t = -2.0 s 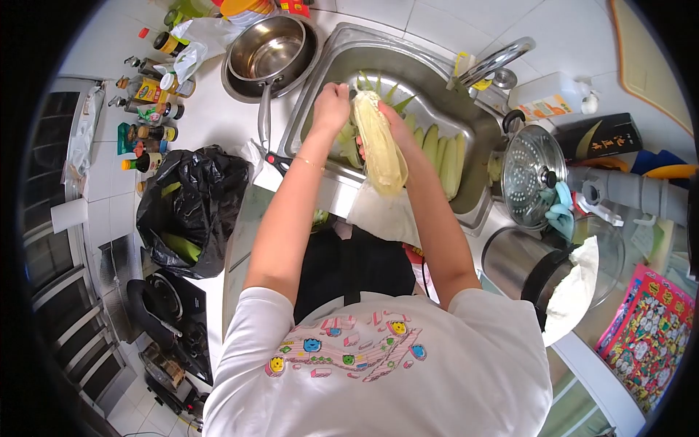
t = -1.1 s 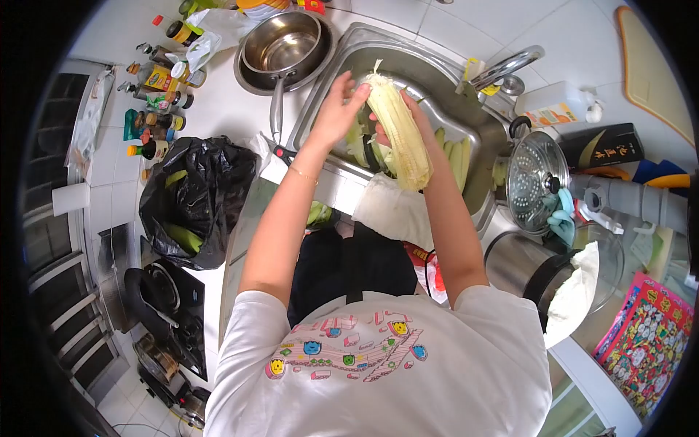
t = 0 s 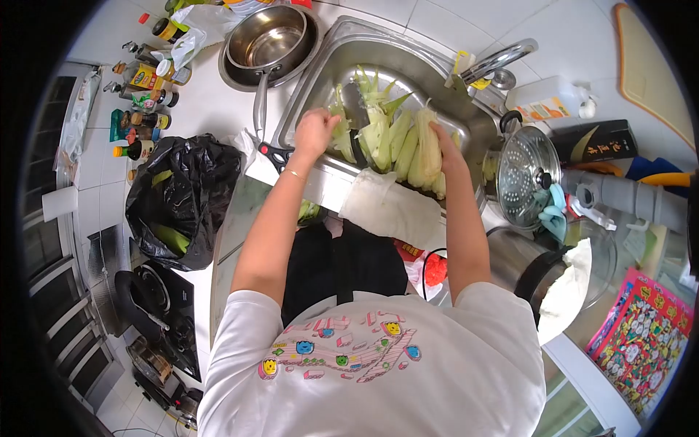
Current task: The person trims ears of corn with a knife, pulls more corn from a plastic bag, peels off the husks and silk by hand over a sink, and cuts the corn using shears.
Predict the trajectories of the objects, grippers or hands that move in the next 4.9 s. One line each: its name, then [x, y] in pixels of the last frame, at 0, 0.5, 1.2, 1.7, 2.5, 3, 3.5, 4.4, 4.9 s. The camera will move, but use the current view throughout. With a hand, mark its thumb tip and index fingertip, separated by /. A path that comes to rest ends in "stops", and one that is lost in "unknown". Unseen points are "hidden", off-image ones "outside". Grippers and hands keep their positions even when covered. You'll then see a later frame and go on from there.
ear of corn with brown silk: hidden hidden hidden hidden [190, 218] [193, 218] [178, 211] [232, 201] [379, 147]
cleaver with black handle: [355, 115] [355, 115] [353, 106] [349, 104] [337, 108] [337, 108] [337, 108] hidden hidden
left hand: [334, 121]/[331, 123] [330, 130]/[331, 135] [313, 135]/[310, 131] [315, 134]/[311, 133] [276, 168]/[272, 168] [208, 218]/[199, 205] [172, 238]/[162, 220] [224, 231]/[232, 179] [406, 89]/[401, 94]
right hand: [432, 119]/[420, 125] [426, 142]/[444, 143] [354, 145]/[358, 145] [344, 109]/[343, 115] [348, 127]/[355, 126] [185, 228]/[181, 224] [196, 174]/[199, 151] [254, 149]/[257, 121] [391, 110]/[396, 102]

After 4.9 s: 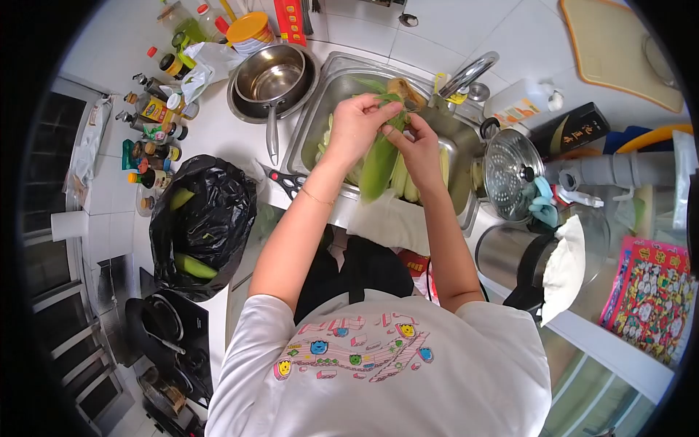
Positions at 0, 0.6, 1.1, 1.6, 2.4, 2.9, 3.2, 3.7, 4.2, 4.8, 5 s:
ear of corn with brown silk: [381, 156] [372, 164] [355, 154] [354, 149] [354, 128] [356, 115] [353, 118] [343, 123] [362, 132] [383, 142] [392, 149]
left hand: [398, 107]/[394, 112] [366, 108]/[363, 116] [341, 106]/[345, 108] [331, 110]/[344, 111] [304, 189]/[314, 196] [352, 86]/[355, 93] [341, 85]/[347, 103] [328, 85]/[346, 103] [343, 101]/[346, 113] [341, 123]/[340, 127] [323, 124]/[324, 128]
right hand: [387, 125]/[390, 119] [377, 108]/[369, 120] [351, 107]/[344, 115] [357, 83]/[346, 99] [377, 57]/[374, 68] [365, 40]/[352, 57] [375, 56]/[353, 68] [348, 92]/[343, 107] [359, 89]/[361, 87] [384, 116]/[391, 117] [402, 115]/[404, 114]

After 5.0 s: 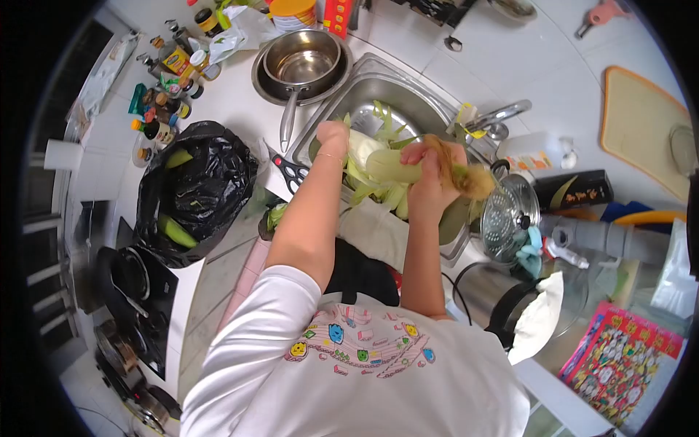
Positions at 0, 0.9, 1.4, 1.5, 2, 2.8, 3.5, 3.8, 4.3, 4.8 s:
ear of corn with brown silk: [404, 167] [430, 107] [421, 84] [398, 93] [430, 78] [379, 112] [364, 145] [357, 145] [337, 151] [320, 164]
left hand: [340, 122]/[339, 127] [394, 142]/[389, 108] [400, 130]/[389, 106] [392, 126]/[377, 108] [374, 141]/[359, 124] [386, 116]/[368, 87] [376, 126]/[369, 115] [376, 141]/[358, 117] [348, 145]/[345, 142] [315, 139]/[327, 148]
right hand: [430, 142]/[432, 142] [489, 58]/[474, 64] [401, 67]/[410, 61] [382, 74]/[394, 69] [468, 42]/[429, 54] [407, 101]/[367, 98] [383, 122]/[363, 120] [383, 118]/[371, 118] [360, 118]/[361, 127] [345, 128]/[341, 132]

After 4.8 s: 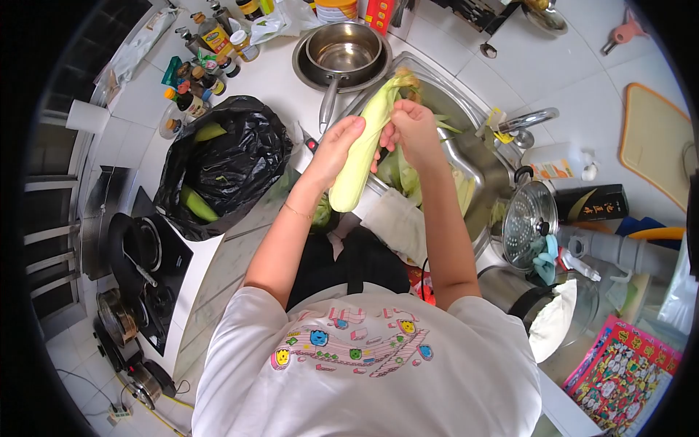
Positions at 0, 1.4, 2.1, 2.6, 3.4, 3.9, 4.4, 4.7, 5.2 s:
ear of corn with brown silk: [364, 144] [391, 109] [416, 127] [414, 135] [443, 108] [419, 108] [358, 78] [361, 78] [364, 79]
left hand: [363, 119]/[371, 129] [407, 110]/[390, 92] [426, 60]/[423, 66] [422, 107]/[416, 105] [373, 115]/[370, 122] [433, 93]/[429, 87] [338, 55]/[345, 51] [351, 54]/[359, 56] [341, 40]/[358, 48]
right hand: [390, 113]/[387, 116] [405, 120]/[398, 107] [423, 122]/[405, 123] [438, 115]/[405, 114] [465, 91]/[434, 91] [440, 98]/[433, 101] [436, 126]/[430, 120] [435, 100]/[458, 82] [390, 132]/[399, 115]

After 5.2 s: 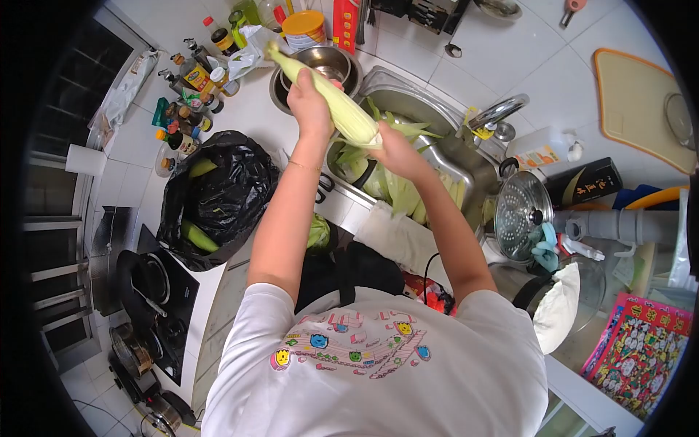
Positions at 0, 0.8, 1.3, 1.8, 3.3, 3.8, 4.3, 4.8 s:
ear of corn with brown silk: [331, 102] [266, 106] [260, 164] [310, 165] [343, 165] [343, 172] [344, 174] [376, 167]
black and red kitchen shears: [322, 184] [322, 184] [296, 180] [369, 176] [397, 179] [396, 167] [402, 164] [437, 176]
left hand: [303, 69]/[320, 74] [237, 65]/[255, 73] [273, 137]/[268, 142] [328, 160]/[314, 145] [361, 170]/[356, 158] [365, 170]/[362, 158] [367, 159]/[370, 161] [376, 134]/[385, 143]
right hand: [364, 148]/[371, 130] [364, 160]/[380, 122] [323, 186]/[325, 182] [374, 203]/[389, 186] [396, 201]/[407, 200] [390, 196]/[398, 190] [396, 189]/[409, 189] [421, 185]/[431, 194]

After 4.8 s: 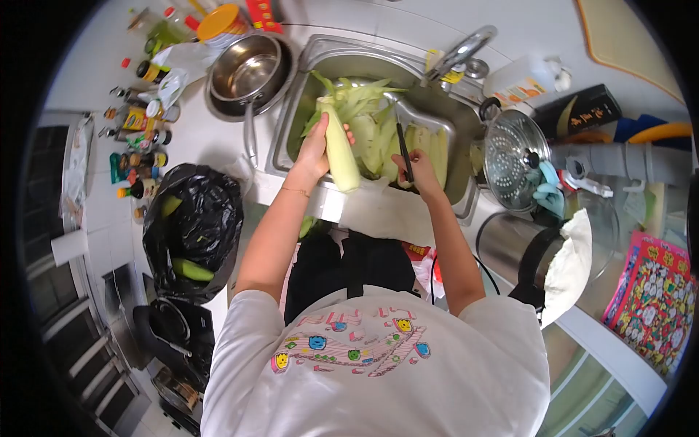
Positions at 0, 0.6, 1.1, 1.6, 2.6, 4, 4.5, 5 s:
ear of corn with brown silk: [337, 147] [391, 151] [386, 149] [386, 149] [386, 149] hidden hidden hidden
green ear of corn: [192, 270] [192, 270] [192, 270] [192, 270] [179, 267] [339, 148] [349, 136] [350, 149]
black and red kitchen shears: [403, 147] [442, 180] [343, 175] [264, 167] stops
left hand: [325, 113]/[339, 119] [396, 142]/[386, 131] [315, 180]/[318, 176] [187, 255]/[187, 252] [163, 272]/[165, 263] [311, 89]/[322, 90] [320, 95]/[333, 97] [320, 144]/[331, 154]
right hand: [392, 155]/[406, 160] [433, 181]/[440, 189] [349, 198]/[361, 186] [274, 182]/[281, 172] [193, 282]/[175, 269] [343, 106]/[329, 111] [360, 84]/[344, 97] [364, 85]/[348, 102]

